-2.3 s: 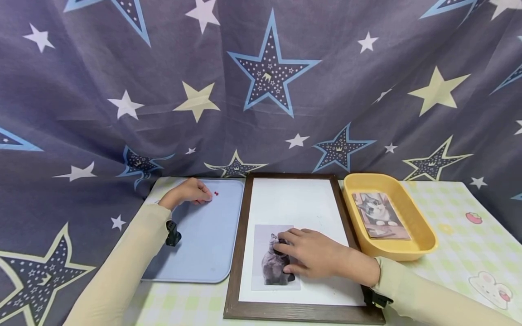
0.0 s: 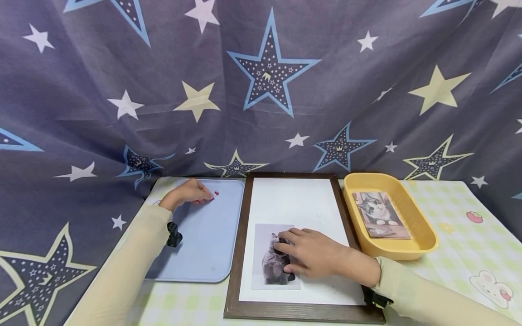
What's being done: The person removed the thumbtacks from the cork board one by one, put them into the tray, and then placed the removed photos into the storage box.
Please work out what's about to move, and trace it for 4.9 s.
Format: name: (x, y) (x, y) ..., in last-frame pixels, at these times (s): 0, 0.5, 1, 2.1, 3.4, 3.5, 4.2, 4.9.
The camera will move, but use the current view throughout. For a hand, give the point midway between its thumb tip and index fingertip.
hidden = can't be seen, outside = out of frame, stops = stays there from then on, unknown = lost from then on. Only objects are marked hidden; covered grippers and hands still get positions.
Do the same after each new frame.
left hand: (207, 197) (207, 196) (206, 196) (228, 186) (255, 214) (256, 214) (258, 218) (259, 221)

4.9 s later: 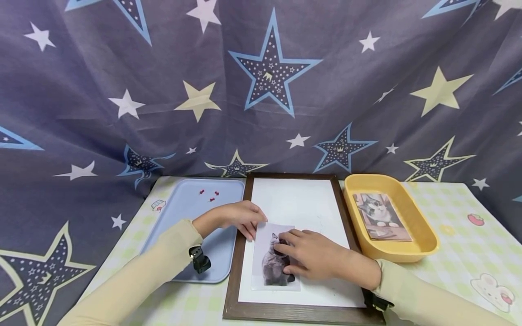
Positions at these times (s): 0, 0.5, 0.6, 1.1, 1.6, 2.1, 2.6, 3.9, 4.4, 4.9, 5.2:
left hand: (260, 221) (256, 231) (256, 233) stops

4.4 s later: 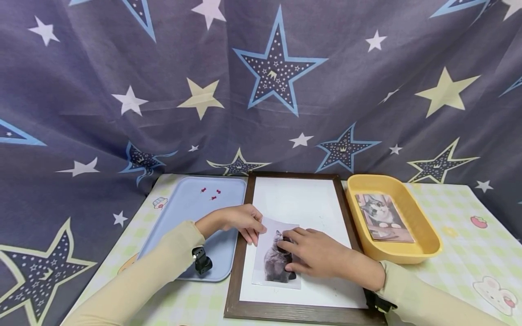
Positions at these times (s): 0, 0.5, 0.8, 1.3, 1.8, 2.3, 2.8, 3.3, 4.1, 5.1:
left hand: (255, 230) (255, 231) (255, 233) (263, 237) (261, 239) (261, 240) (256, 237) stops
right hand: (274, 253) (274, 253) (274, 253) (274, 253) (274, 252) (274, 249) (304, 219) (361, 193) (402, 190) (402, 195)

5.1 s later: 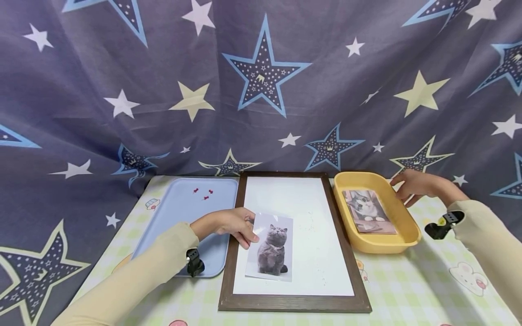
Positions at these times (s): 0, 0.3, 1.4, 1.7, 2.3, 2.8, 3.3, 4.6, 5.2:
gray cat photo: (271, 247) (270, 247) (280, 222) (286, 211) (304, 195) (322, 187) (335, 184) (352, 179) (356, 176)
left hand: (247, 232) (246, 231) (256, 202) (260, 195) (277, 184) (295, 179) (306, 175) (323, 168) (329, 165)

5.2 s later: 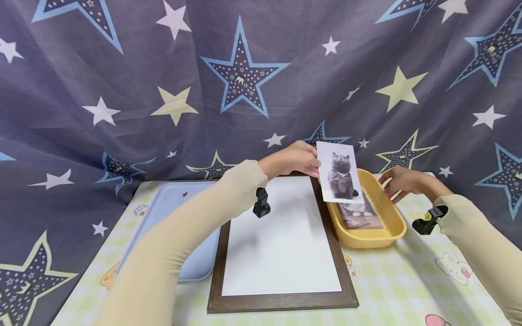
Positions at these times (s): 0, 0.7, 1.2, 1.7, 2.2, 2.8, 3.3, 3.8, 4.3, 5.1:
gray cat photo: (339, 173) (345, 176) (348, 182) (348, 184) (348, 190) (346, 198) (348, 201) (349, 201) (350, 202) (352, 206)
left hand: (313, 163) (319, 166) (322, 171) (324, 171) (323, 177) (325, 184) stops

